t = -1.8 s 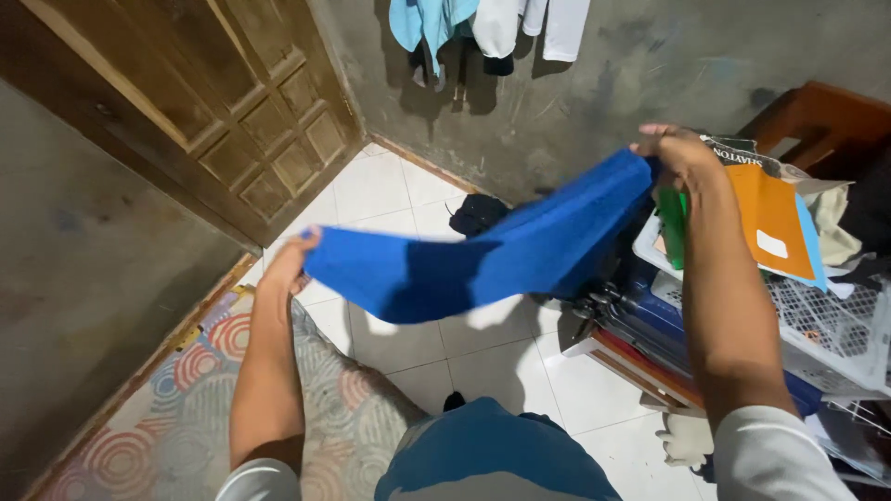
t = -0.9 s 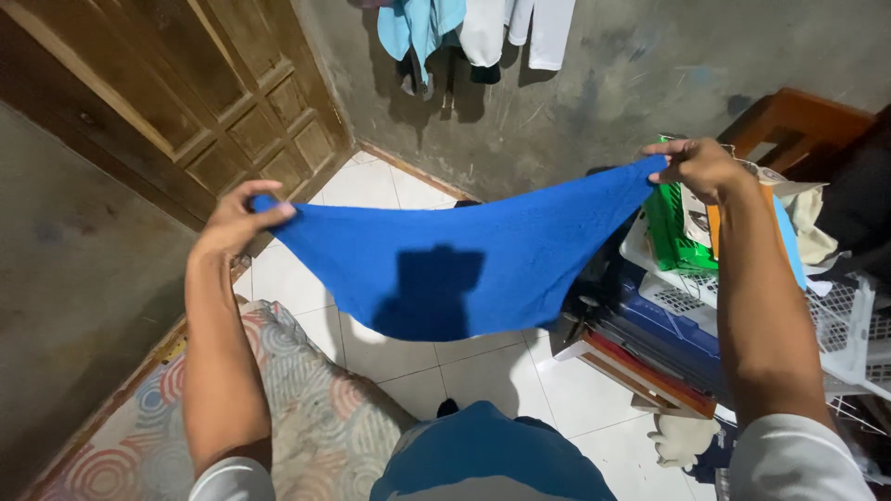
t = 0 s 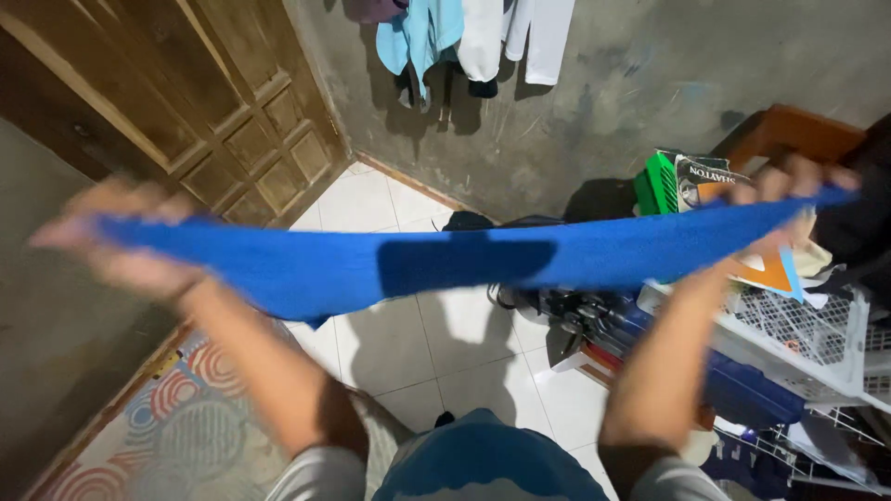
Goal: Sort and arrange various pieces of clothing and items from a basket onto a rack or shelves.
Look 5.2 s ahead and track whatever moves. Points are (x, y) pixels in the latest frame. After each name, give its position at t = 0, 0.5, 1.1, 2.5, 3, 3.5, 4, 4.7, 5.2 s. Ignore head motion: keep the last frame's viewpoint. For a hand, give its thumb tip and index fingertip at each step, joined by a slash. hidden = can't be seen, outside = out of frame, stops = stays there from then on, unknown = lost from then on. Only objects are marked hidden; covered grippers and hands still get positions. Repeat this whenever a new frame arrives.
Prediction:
blue towel: (452, 262) (488, 256) (535, 197) (518, 224) (529, 195) (483, 326) (512, 264) (571, 283) (622, 246)
left hand: (86, 221)/(133, 198) (472, 95)/(490, 63) (522, 206)/(514, 163) (430, 205)/(426, 190) (442, 131)/(426, 105) (427, 268)/(433, 277) (453, 240)/(452, 213) (520, 121)/(533, 125) (660, 165)/(630, 109)
right hand: (662, 158)/(661, 149) (493, 112)/(493, 88) (568, 106)/(575, 98) (642, 176)/(646, 173) (690, 137)/(696, 149) (548, 296)/(541, 306) (586, 269)/(605, 227) (695, 190)/(690, 188) (660, 236)/(688, 212)

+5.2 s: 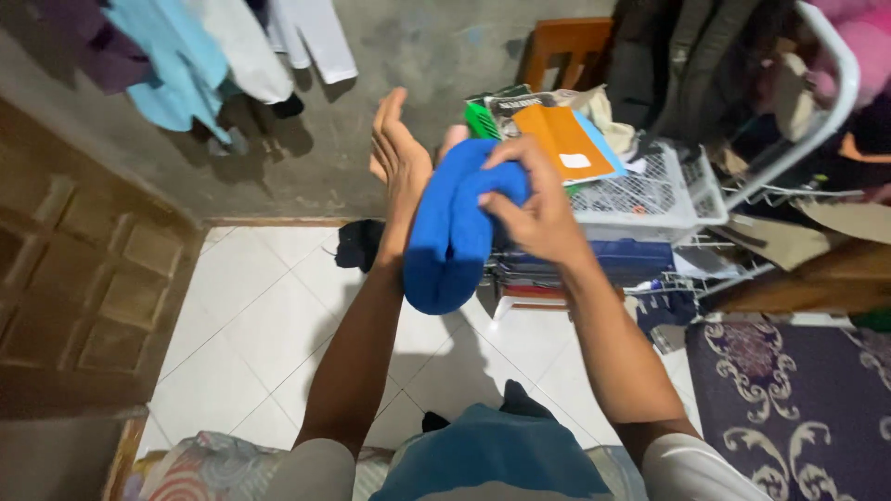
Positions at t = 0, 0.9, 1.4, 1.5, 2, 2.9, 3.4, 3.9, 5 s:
blue towel: (457, 223) (723, 281) (690, 222) (683, 232) (676, 230) (681, 237) (695, 226) (687, 226) (700, 230)
white plastic basket: (620, 195) (620, 195) (620, 195) (620, 195) (588, 238) (611, 242) (615, 243) (626, 231) (658, 227)
left hand: (456, 133)/(406, 95) (729, 236)/(714, 220) (551, 135)/(539, 129) (477, 154)/(461, 159) (468, 182)/(480, 185) (489, 186)/(495, 192) (485, 189)/(494, 193) (503, 194)/(503, 200) (523, 198)/(522, 196)
right hand: (482, 199)/(491, 169) (740, 276)/(734, 248) (697, 209)/(714, 203) (693, 207)/(705, 200) (683, 197)/(688, 207) (686, 196)/(702, 208) (703, 192)/(714, 190) (696, 175)/(684, 184) (713, 183)/(711, 186)

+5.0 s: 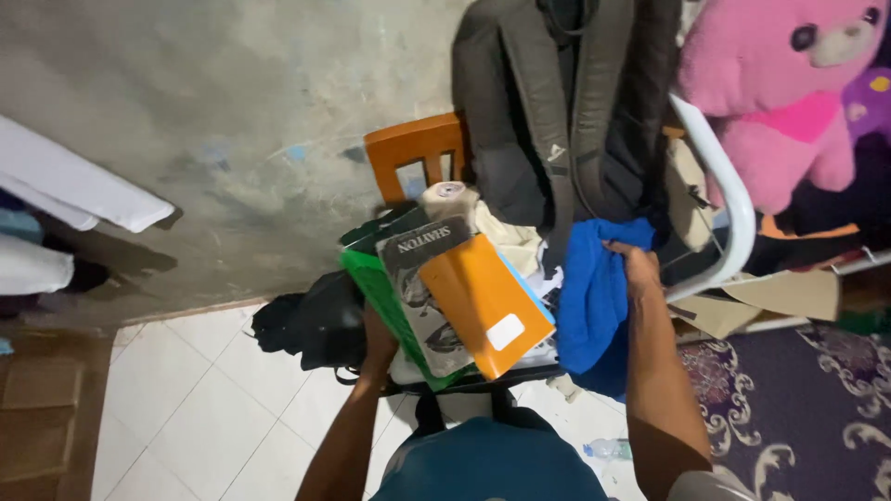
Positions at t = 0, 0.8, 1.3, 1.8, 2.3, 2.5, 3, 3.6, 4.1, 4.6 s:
blue towel: (599, 303) (590, 297) (587, 305) (580, 314) stops
stack of notebooks with orange cover: (477, 303) (477, 303) (477, 303) (429, 309) (414, 297) (436, 289) (561, 341) (383, 360) (394, 286) (390, 274)
green shoebox: (387, 303) (387, 303) (387, 303) (371, 297) (349, 296) (352, 308) (394, 295) (452, 242) (441, 256) (441, 256)
white plastic basket: (522, 359) (515, 349) (501, 363) (455, 361) stops
left hand: (395, 300)/(397, 293) (398, 286)/(388, 271) (357, 279)/(362, 258) (390, 276)/(387, 269) (376, 272)/(353, 266) (364, 257)/(358, 259) (421, 198)/(422, 196) (455, 175)/(457, 175) (404, 198)/(399, 197) (358, 254)/(345, 228)
right hand: (606, 246)/(609, 244) (580, 243)/(627, 242) (599, 255)/(635, 240) (474, 303)/(517, 289) (447, 288)/(490, 280) (479, 278)/(485, 268) (600, 340)/(595, 294) (416, 330)/(429, 275) (391, 286)/(417, 251) (374, 306)/(412, 251)

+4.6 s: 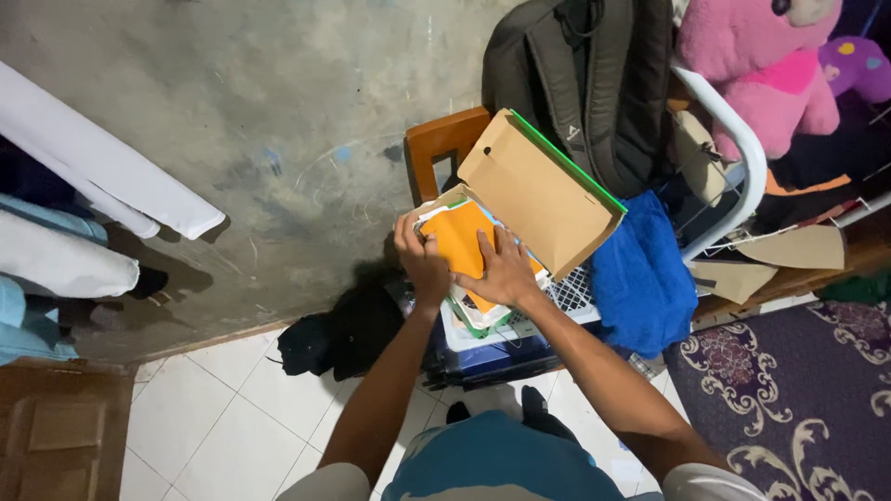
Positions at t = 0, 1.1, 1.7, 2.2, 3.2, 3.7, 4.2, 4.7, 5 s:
green shoebox: (512, 230) (503, 230) (505, 230) (495, 230) (475, 253) (469, 258) (455, 272) (446, 276) (433, 278)
left hand: (434, 236)/(420, 212) (440, 260)/(424, 244) (435, 263)/(433, 256) (454, 266)/(428, 247) (457, 256)/(456, 253) (453, 265)/(457, 262) (431, 275)/(435, 273) (413, 284)/(425, 278) (403, 288)/(413, 281)
right hand: (454, 281)/(481, 230) (456, 294)/(450, 244) (444, 293)/(435, 263) (529, 243)/(557, 216) (480, 326)/(481, 278) (529, 297)/(521, 270) (588, 243)/(583, 236) (576, 267)/(566, 254) (587, 251)/(586, 240)

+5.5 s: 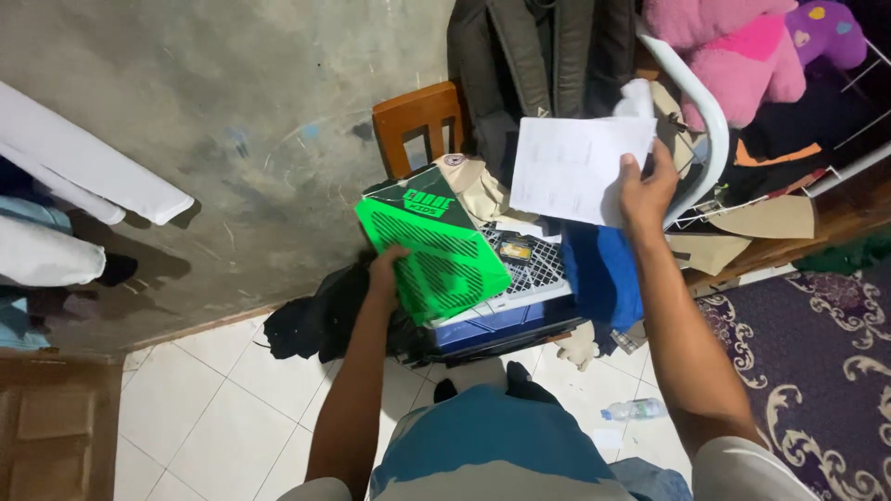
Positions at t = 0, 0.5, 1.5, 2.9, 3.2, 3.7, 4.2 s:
green shoebox: (432, 248) (433, 243) (448, 228) (373, 216) stops
white paper sheets: (581, 170) (571, 205) (638, 143) (637, 176) (685, 162) (687, 157) (583, 144)
creased white paper: (518, 227) hidden hidden (552, 227) (556, 220) (526, 208) (434, 239)
left hand: (401, 249)/(407, 248) (409, 243)/(410, 240) (414, 202)/(404, 184) (549, 224)/(545, 220) (553, 209)/(546, 210) (504, 182)/(509, 178) (413, 216)/(424, 203)
right hand: (627, 157)/(646, 139) (596, 213)/(642, 181) (672, 156)/(674, 148) (664, 195)/(682, 190) (706, 190)/(725, 197) (706, 179)/(712, 173) (604, 162)/(606, 139)

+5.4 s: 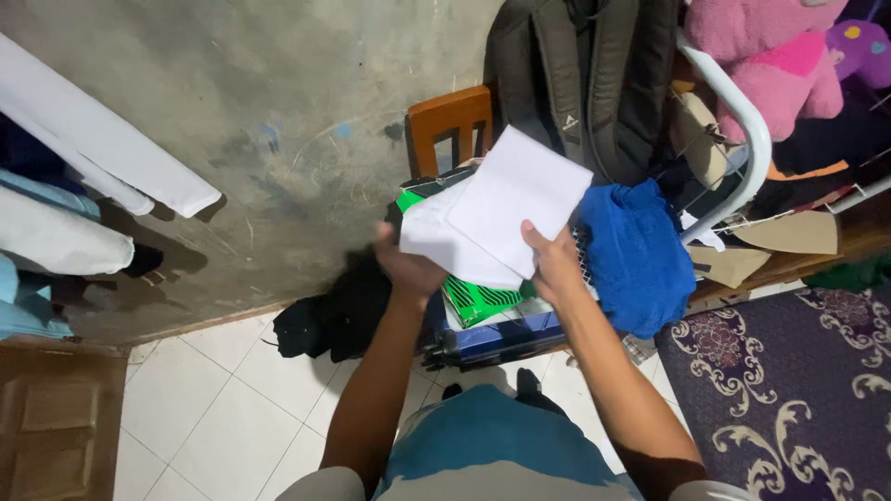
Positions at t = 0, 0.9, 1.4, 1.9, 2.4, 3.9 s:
green shoebox: (473, 285) (473, 285) (473, 285) (473, 285) (473, 285) (539, 195)
white paper sheets: (519, 198) (496, 218) (492, 222) (500, 225) (493, 239) (494, 264)
left hand: (389, 218)/(439, 193) (445, 209)/(478, 209) (441, 214)/(478, 213) (442, 214)/(476, 208) (427, 210)/(459, 211) (521, 140)/(514, 139)
right hand: (526, 224)/(532, 203) (515, 227)/(517, 207) (524, 213)/(537, 176) (551, 212)/(528, 206) (518, 236)/(511, 220) (511, 263)/(501, 241)

